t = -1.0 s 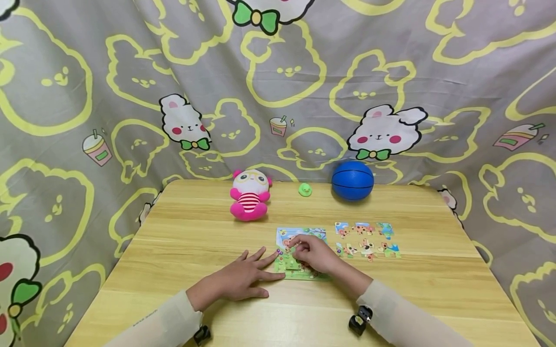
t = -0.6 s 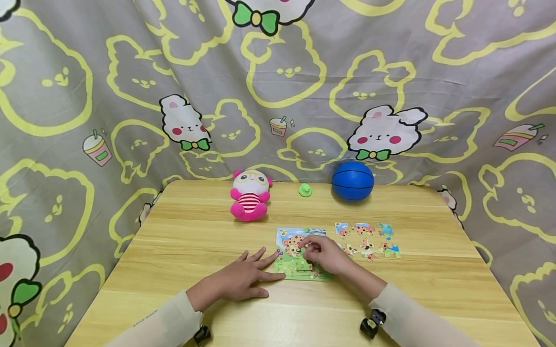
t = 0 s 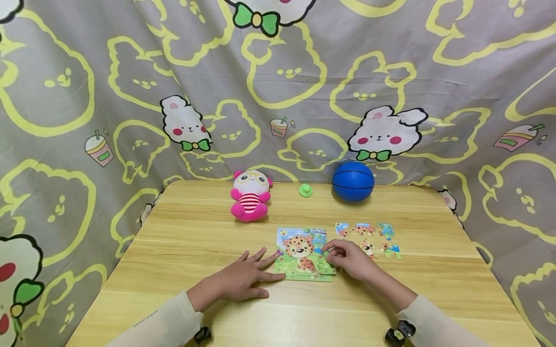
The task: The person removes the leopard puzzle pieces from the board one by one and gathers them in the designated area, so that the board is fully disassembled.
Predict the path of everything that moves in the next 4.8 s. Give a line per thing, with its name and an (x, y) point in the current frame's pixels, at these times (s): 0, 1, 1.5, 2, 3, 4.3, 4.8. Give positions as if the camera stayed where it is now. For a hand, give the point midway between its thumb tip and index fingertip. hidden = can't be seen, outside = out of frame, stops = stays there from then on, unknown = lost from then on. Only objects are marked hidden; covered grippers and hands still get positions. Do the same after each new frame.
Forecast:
green grass corner puzzle piece: (327, 267) (347, 275) stops
right hand: (325, 256) (344, 266) (344, 266) (345, 266) (335, 263) (304, 266) (303, 268)

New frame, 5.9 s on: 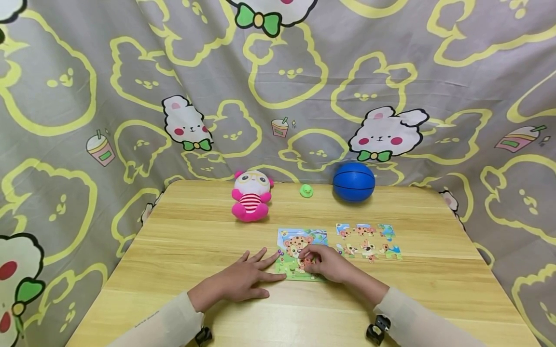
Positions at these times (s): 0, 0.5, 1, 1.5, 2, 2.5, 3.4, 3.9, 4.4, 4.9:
leopard body puzzle piece: (301, 269) (303, 268) (304, 267) (309, 266) (321, 266) (344, 268) (372, 274) (373, 274) (374, 274) (378, 273)
right hand: (302, 266) (303, 263) (304, 260) (309, 260) (323, 260) (345, 262) (373, 269) stops

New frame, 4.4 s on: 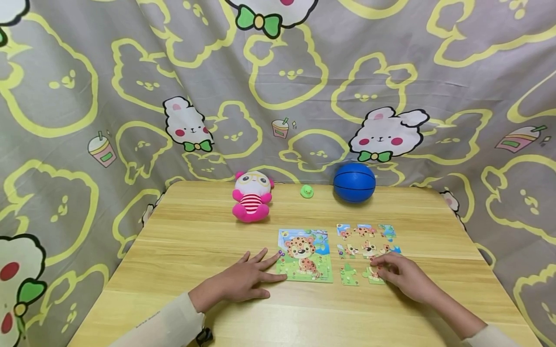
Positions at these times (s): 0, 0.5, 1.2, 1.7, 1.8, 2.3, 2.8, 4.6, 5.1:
right hand: (375, 270) (373, 268) (353, 263) (338, 261) (334, 261) (321, 265) (318, 268) (321, 261) (333, 262)

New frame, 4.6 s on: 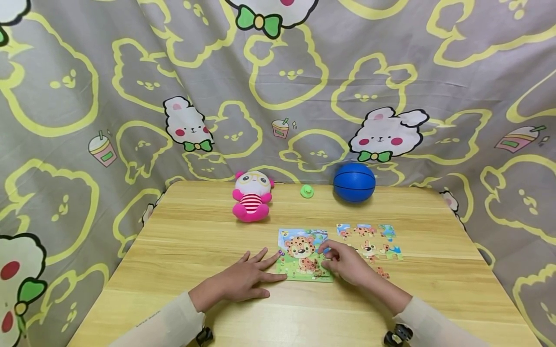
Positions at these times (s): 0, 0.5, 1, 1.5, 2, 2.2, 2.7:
leopard tail corner puzzle piece: (322, 269) (334, 270) (355, 271) (380, 272) (400, 272) stops
right hand: (320, 261) (333, 262) (354, 263) (377, 263) (397, 264) (399, 268) (397, 268)

